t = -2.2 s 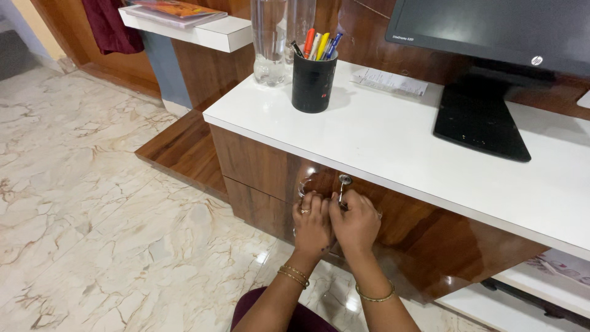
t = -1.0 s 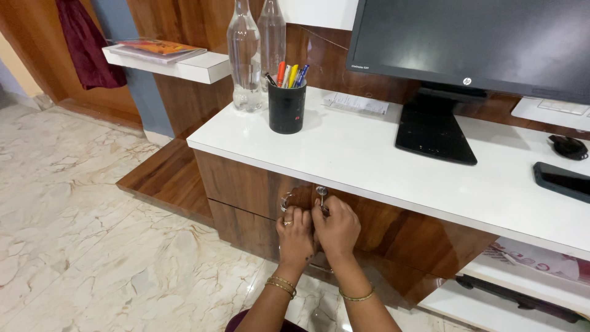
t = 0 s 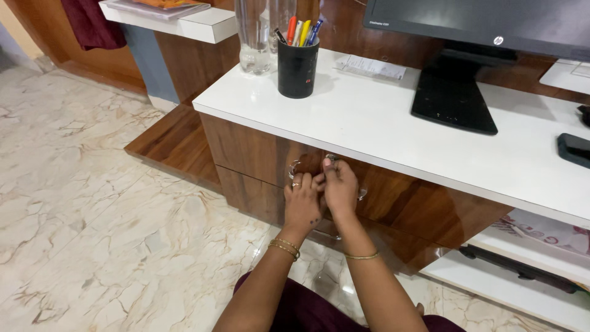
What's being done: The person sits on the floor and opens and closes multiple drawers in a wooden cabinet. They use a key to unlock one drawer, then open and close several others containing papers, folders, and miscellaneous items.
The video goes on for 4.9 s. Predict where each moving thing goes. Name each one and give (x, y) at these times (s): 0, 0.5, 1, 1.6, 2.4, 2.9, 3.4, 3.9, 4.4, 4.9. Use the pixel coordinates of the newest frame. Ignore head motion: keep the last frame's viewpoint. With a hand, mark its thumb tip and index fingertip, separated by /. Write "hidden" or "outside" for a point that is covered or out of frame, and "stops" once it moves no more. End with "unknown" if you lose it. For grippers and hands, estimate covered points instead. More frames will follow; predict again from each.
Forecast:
wooden drawer with lock and chrome handle: (329, 182) (329, 182) (329, 182) (328, 188) (327, 209) (324, 221) (319, 232) (313, 241) (310, 248) (310, 248)
small bunch of silver keys: (328, 166) (327, 173) (326, 177) (327, 178) (305, 244) stops
left hand: (324, 198)/(318, 181) (320, 202)/(318, 186) (317, 217)/(320, 180) (316, 215)/(315, 187) (324, 225)/(314, 211) (323, 238)/(311, 224) (304, 209)/(292, 183) (318, 217)/(298, 199) (300, 230)/(290, 211) (301, 232)/(289, 207)
right hand: (327, 161)/(324, 172) (332, 162)/(322, 171) (332, 166)/(319, 166) (323, 173)/(318, 181) (410, 218)/(430, 205) (412, 234)/(432, 219) (446, 257)/(462, 231) (451, 273)/(457, 244) (445, 282)/(460, 261) (449, 284)/(464, 265)

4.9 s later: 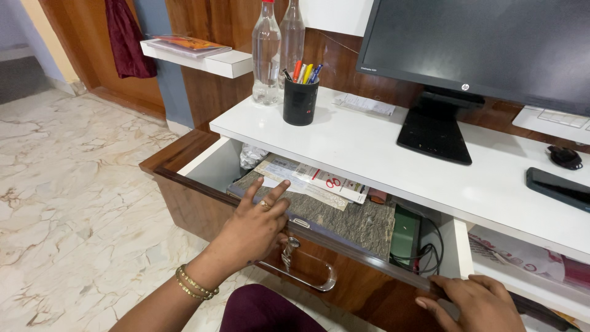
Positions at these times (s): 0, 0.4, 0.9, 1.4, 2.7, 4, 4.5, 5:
left hand: (286, 241)/(278, 218) (283, 235)/(280, 205) (273, 200)/(260, 205) (264, 197)/(259, 201) (264, 206)/(259, 198) (301, 272)/(301, 266) (296, 286)/(300, 267) (282, 307)/(285, 292)
right hand: (424, 303)/(440, 287) (425, 306)/(445, 263) (453, 293)/(479, 265) (430, 267)/(454, 251) (421, 298)/(421, 288) (300, 257)/(307, 248) (297, 273)/(303, 263) (290, 303)/(293, 302)

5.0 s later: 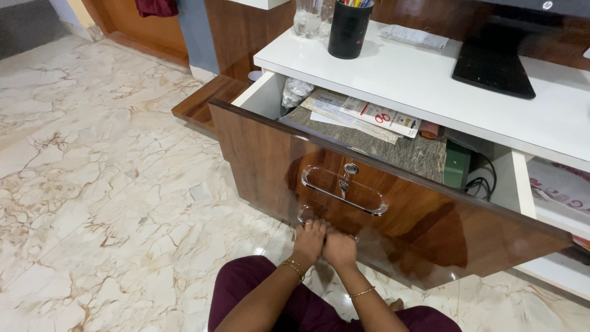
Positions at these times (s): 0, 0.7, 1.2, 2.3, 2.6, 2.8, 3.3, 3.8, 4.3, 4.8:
wooden drawer with chrome handle, no lock: (328, 231) (328, 236) (327, 242) (329, 244) (330, 245) (329, 246) (327, 247) (323, 249) (328, 252) (331, 261)
left hand: (318, 242)/(321, 229) (315, 256)/(318, 239) (315, 261)/(319, 243) (356, 241)/(352, 223) (372, 256)/(351, 231) (368, 258)/(349, 230) (368, 258)/(350, 231) (365, 261)/(349, 235) (372, 265)/(358, 232) (366, 267)/(356, 240)
right hand: (326, 238)/(329, 237) (326, 251)/(329, 252) (326, 256)/(327, 259) (391, 254)/(397, 251) (380, 264)/(402, 254) (377, 263)/(400, 259) (375, 270)/(400, 268) (373, 271)/(396, 267) (378, 274)/(395, 263) (384, 276)/(401, 268)

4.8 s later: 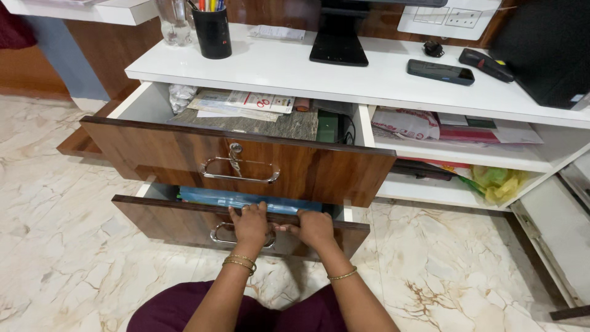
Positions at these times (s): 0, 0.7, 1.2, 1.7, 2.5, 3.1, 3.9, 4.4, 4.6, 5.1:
wooden drawer with chrome handle, no lock: (242, 232) (239, 233) (238, 231) (238, 232) (234, 233) (235, 237) (233, 238) (233, 239) (233, 241) (235, 237)
left hand: (274, 228)/(260, 208) (271, 227)/(261, 209) (273, 228)/(259, 210) (276, 230)/(259, 211) (244, 216)/(230, 195) (247, 230)/(235, 210) (215, 225)/(194, 206) (217, 227)/(202, 210) (245, 233)/(235, 216) (252, 227)/(252, 217)
right hand: (287, 229)/(301, 219) (282, 233)/(301, 223) (283, 232)/(301, 224) (281, 233)/(299, 225) (291, 221)/(303, 200) (282, 235)/(295, 217) (280, 236)/(297, 229) (302, 240)/(317, 222) (317, 244)/(330, 224) (322, 240)/(337, 230)

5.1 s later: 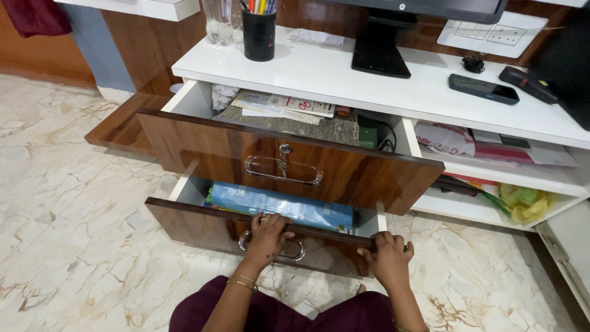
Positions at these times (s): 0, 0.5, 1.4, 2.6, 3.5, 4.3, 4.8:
left hand: (291, 234)/(290, 223) (292, 233)/(290, 223) (296, 240)/(282, 211) (302, 255)/(278, 215) (289, 253)/(278, 212) (300, 252)/(279, 215) (301, 235)/(276, 213)
right hand: (359, 250)/(374, 240) (359, 252)/(373, 241) (344, 247)/(353, 226) (335, 255)/(343, 234) (339, 255)/(347, 237) (336, 254)/(344, 235) (331, 248)/(340, 228)

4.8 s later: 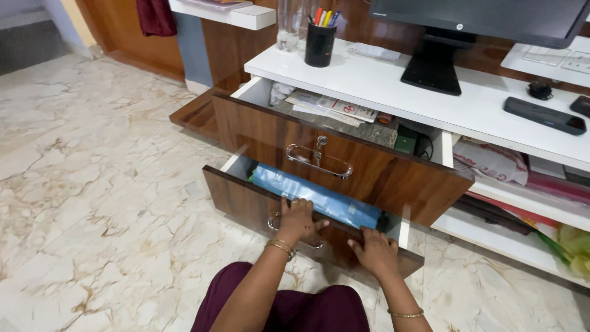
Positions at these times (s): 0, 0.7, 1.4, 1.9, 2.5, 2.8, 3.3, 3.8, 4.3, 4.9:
wooden drawer with chrome handle, no lock: (298, 228) (303, 229) (303, 229) (303, 229) (303, 229) (303, 229) (303, 229) (312, 212) (307, 215) (307, 205)
left hand: (326, 224)/(308, 201) (315, 199)/(303, 181) (308, 193)/(300, 180) (284, 121)/(280, 103) (277, 130)/(275, 130) (282, 154)/(276, 153) (285, 104)/(278, 104) (295, 187)/(297, 172) (295, 195)/(292, 187) (297, 194)/(294, 183)
right hand: (351, 241)/(364, 227) (316, 200)/(324, 199) (320, 202)/(328, 198) (304, 134)/(311, 110) (327, 137)/(332, 128) (317, 148)/(321, 143) (307, 114)/(317, 95) (365, 221)/(368, 210) (382, 227)/(384, 219) (382, 227)/(383, 220)

